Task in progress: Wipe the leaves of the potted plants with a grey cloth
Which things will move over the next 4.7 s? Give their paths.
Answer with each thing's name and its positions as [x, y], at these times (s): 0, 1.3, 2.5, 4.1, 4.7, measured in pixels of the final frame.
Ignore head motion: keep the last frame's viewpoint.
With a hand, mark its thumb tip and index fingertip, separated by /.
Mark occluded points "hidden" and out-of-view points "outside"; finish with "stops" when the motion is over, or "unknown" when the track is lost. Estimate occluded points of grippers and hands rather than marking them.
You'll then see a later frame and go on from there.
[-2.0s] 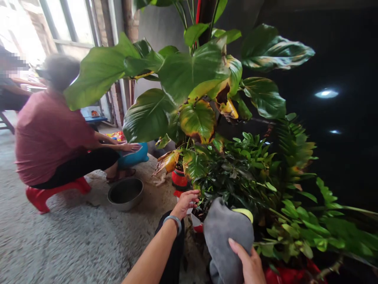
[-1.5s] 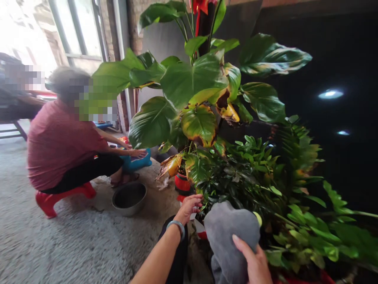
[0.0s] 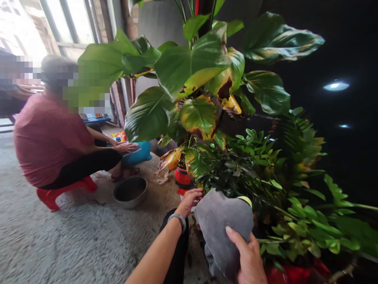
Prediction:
grey cloth: [223, 231] [206, 229] [219, 226] [231, 225] [238, 218]
left hand: [202, 194]/[203, 190] [203, 195]/[201, 195] [204, 196]/[203, 199] [206, 198]/[203, 200] [194, 184]/[189, 181]
right hand: [228, 226]/[231, 224] [213, 227]/[215, 227] [226, 227]/[227, 223] [248, 212]/[240, 213] [255, 207]/[244, 206]

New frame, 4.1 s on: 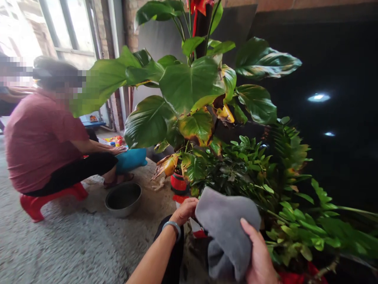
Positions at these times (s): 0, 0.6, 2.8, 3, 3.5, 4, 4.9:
grey cloth: [227, 230] [234, 223] [214, 214] [201, 235] [204, 239] [216, 238] [231, 238]
left hand: [203, 205]/[199, 206] [191, 190]/[186, 187] [196, 196]/[193, 197] [196, 196]/[192, 198] [197, 197]/[193, 197] [197, 199]/[194, 197] [188, 190]/[187, 187]
right hand: [243, 217]/[236, 219] [250, 211]/[240, 211] [219, 209]/[217, 210] [211, 216]/[205, 218] [215, 219]/[211, 220] unknown

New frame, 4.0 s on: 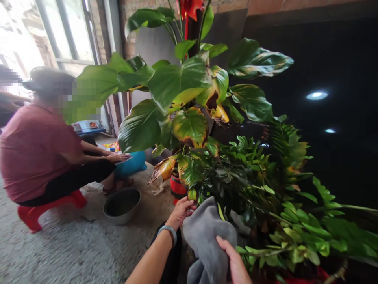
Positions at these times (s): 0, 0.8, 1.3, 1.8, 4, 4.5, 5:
grey cloth: [215, 244] [231, 242] [248, 241] [271, 239] [210, 209] [200, 224] [225, 231]
left hand: [195, 203]/[193, 201] [186, 194]/[185, 190] [194, 189]/[189, 195] [198, 192]/[194, 197] unknown

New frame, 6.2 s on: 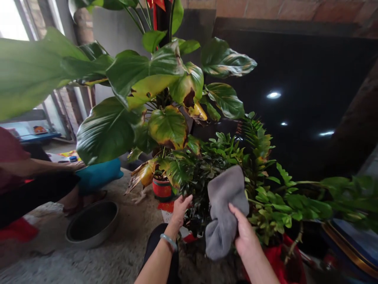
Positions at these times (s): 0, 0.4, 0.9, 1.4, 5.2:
grey cloth: [226, 209] [224, 204] [205, 201] [218, 206] [197, 223]
right hand: [229, 204]/[229, 204] [229, 194]/[228, 192] [212, 197]/[212, 192] [223, 203]/[225, 199] [197, 214]/[198, 216]

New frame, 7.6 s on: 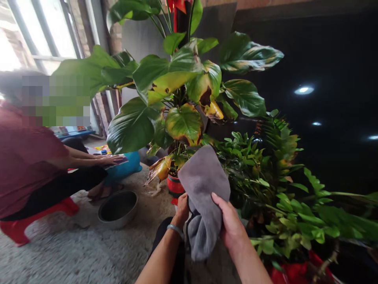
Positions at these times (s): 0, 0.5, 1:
grey cloth: [204, 197] [202, 188] [218, 209]
right hand: [212, 196]/[209, 195] [205, 186]/[206, 185] [222, 201]/[222, 198]

